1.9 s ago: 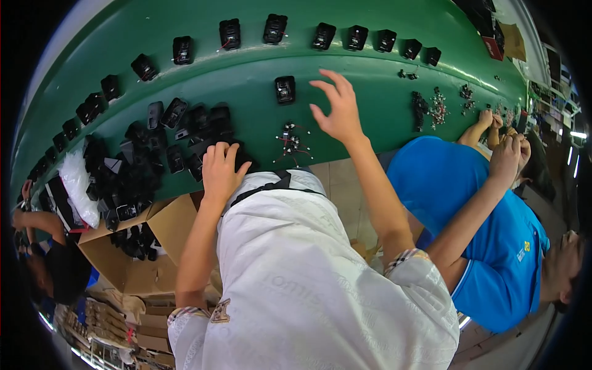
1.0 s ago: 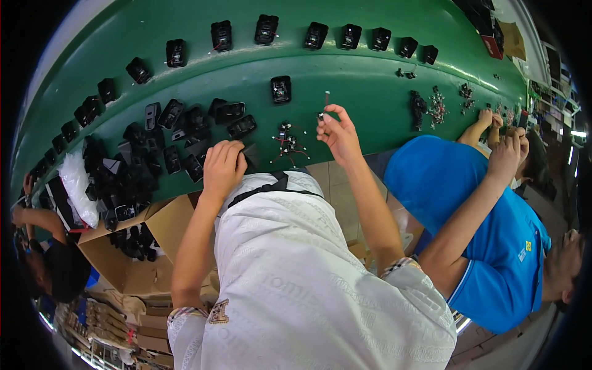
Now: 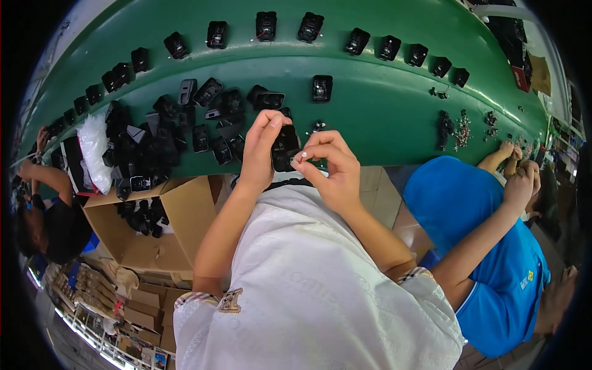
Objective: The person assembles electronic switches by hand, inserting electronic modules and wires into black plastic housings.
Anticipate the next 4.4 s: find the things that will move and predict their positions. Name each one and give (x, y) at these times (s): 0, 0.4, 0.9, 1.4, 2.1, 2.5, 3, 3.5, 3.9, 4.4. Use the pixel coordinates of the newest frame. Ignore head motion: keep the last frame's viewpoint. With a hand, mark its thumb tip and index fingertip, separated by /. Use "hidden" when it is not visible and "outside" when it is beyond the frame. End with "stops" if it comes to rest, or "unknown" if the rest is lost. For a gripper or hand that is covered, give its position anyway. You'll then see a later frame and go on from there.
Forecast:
black plastic housing: (285, 148) (283, 148) (287, 144) (303, 132) (368, 102) (361, 98) stops
black plastic housing: (282, 116) (282, 116) (282, 116) (282, 116) (282, 116) (282, 116) (283, 123) (284, 132) (280, 137) (284, 141)
small wired electronic module: (296, 161) (289, 157) (283, 154) hidden hidden hidden hidden hidden hidden hidden
left hand: (278, 121)/(287, 128) (270, 116)/(281, 120) (274, 109)/(288, 116) (285, 106)/(301, 100) (269, 115)/(265, 101) (275, 136)/(272, 115) (272, 137)/(273, 131) (275, 145)/(274, 135) (274, 148)/(264, 119) (271, 137)/(288, 119)
right hand: (297, 164)/(301, 157) (291, 161)/(297, 155) (291, 172)/(291, 154) (309, 163)/(303, 139) (362, 117)/(367, 106) (359, 114)/(360, 101) (333, 154)/(335, 141) (324, 142)/(329, 135) (321, 128)/(321, 117) (326, 125)/(324, 122)

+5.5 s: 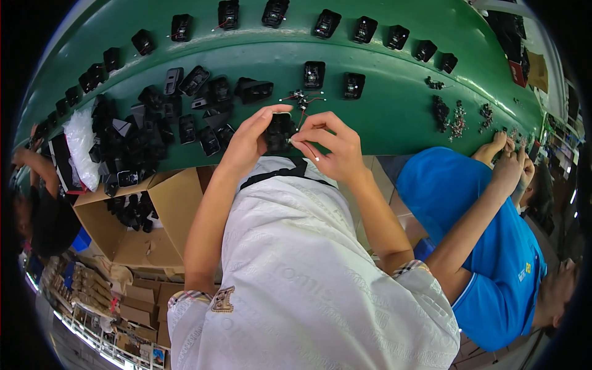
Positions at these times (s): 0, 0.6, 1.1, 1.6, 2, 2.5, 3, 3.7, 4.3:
black plastic housing: (279, 132) (277, 140) (273, 161) (271, 138) (277, 136) (282, 131) (291, 128) (309, 131) (379, 96)
small wired electronic module: (292, 139) (296, 131) (289, 142) (274, 146) (276, 146) (278, 139) (292, 134) hidden hidden
left hand: (266, 108)/(287, 108) (291, 145)/(296, 121) (282, 127)/(299, 141) (251, 109)/(283, 103) (265, 104)/(291, 108) (278, 102)/(300, 106) (287, 97)/(303, 95) (296, 98)/(298, 100) (257, 102)/(258, 68)
right hand: (298, 143)/(299, 137) (303, 133)/(305, 129) (298, 145)/(299, 139) (281, 148)/(287, 146) (285, 146)/(289, 141) (285, 141)/(286, 133) (296, 147)/(295, 133) (323, 147)/(303, 129) (371, 108)/(377, 98)

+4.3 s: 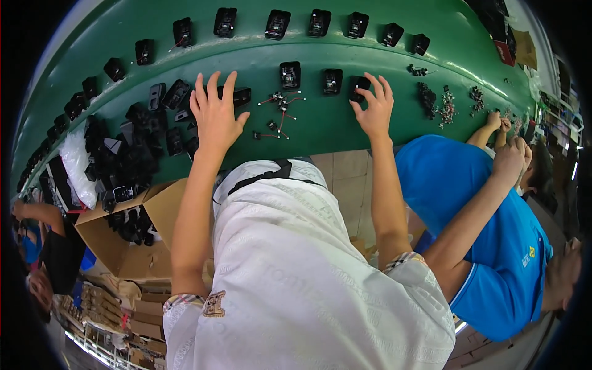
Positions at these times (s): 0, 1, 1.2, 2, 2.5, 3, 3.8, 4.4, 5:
black plastic housing: (237, 96) (220, 112) (225, 125) (234, 142) (234, 163) (227, 165) (245, 136) (330, 108) (318, 108)
small wired electronic module: (273, 125) (274, 126) (271, 126) (259, 137) (241, 171) (237, 174) hidden hidden hidden
left hand: (238, 109)/(235, 75) (233, 119)/(211, 102) (239, 133)/(220, 111) (247, 165)/(245, 117) (230, 178)/(255, 136) (227, 173)/(256, 144) (257, 120)/(273, 132) (226, 108)/(225, 78) (226, 106)/(213, 81)
right hand: (355, 102)/(359, 91) (283, 132)/(274, 127) (276, 135)/(272, 126) (270, 142)/(268, 135) (259, 171)/(256, 166) (254, 173)/(253, 169) (281, 158)/(269, 137) (329, 123)/(331, 110) (265, 140)/(251, 135)

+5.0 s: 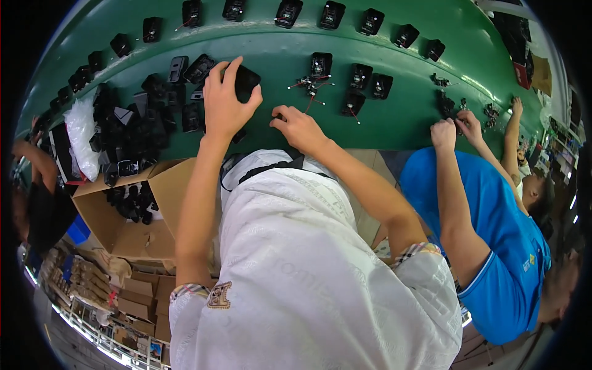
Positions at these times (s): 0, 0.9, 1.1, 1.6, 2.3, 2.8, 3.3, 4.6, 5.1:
black plastic housing: (244, 81) (258, 136) (262, 142) (268, 137) (276, 131) (297, 130) (302, 140) (376, 117) (372, 117)
small wired electronic module: (277, 118) (291, 125) (274, 152) (269, 150) hidden hidden hidden hidden hidden
left hand: (251, 87)/(242, 60) (275, 167)/(267, 111) (267, 185)/(277, 108) (270, 175)/(282, 100) (288, 147)/(283, 86) (282, 111)/(276, 100) (294, 158)/(296, 119) (242, 137)/(239, 107) (243, 135)/(243, 115)
right hand: (283, 128)/(271, 121) (298, 131)/(294, 115) (282, 156)/(281, 147) (280, 157)/(276, 147) (289, 166)/(285, 147) (322, 139)/(296, 132) (324, 148)/(297, 136) (375, 133)/(374, 117) (307, 101)/(316, 89)

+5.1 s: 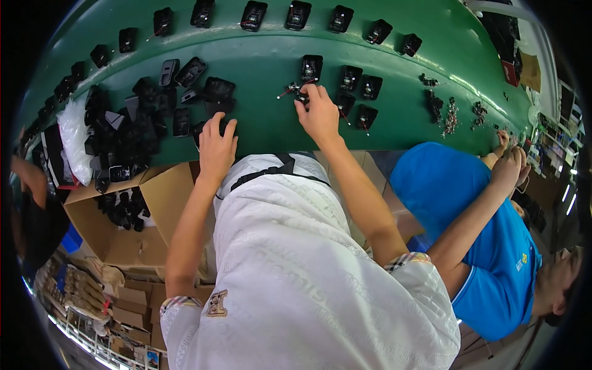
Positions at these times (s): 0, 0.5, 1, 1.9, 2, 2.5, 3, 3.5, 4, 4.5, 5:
black plastic housing: (220, 128) (222, 129) (234, 128) (226, 142) (233, 144) (188, 163) (191, 185) (199, 156) (234, 123) (229, 118) (242, 124)
small wired electronic module: (302, 98) (303, 116) (280, 132) (266, 155) (269, 157) (258, 182) (233, 197) hidden hidden hidden hidden
left hand: (234, 139)/(233, 118) (236, 138)/(226, 116) (264, 151)/(254, 106) (265, 173)/(272, 152) (271, 183)/(274, 140) (203, 162)/(264, 148) (202, 144)/(256, 147) (238, 104)/(284, 132) (265, 104)/(279, 138) (266, 105)/(287, 124) (275, 113)/(292, 139)
right hand: (297, 103)/(305, 91) (301, 120)/(306, 111) (286, 132)/(285, 127) (279, 157)/(277, 150) (279, 158)/(278, 149) (270, 184)/(268, 176) (248, 195)/(246, 192) (271, 178)/(268, 154) (298, 130)/(280, 121) (292, 130)/(284, 126) (300, 144)/(282, 116)

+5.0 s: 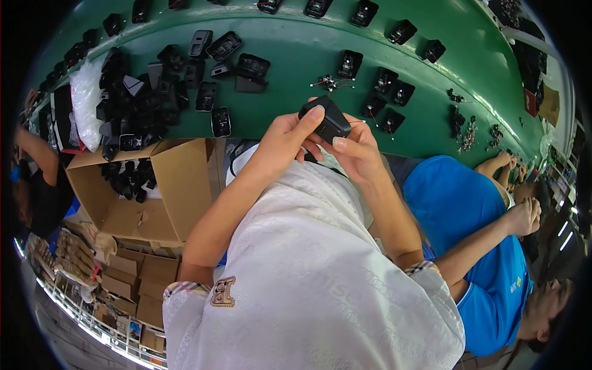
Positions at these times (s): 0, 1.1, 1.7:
black plastic housing: (326, 120) (319, 116) (444, 73)
left hand: (316, 105)/(325, 133) (306, 101)/(322, 128) (319, 74)/(325, 56)
right hand: (336, 140)/(319, 109) (324, 136)/(318, 122) (432, 78)/(441, 73)

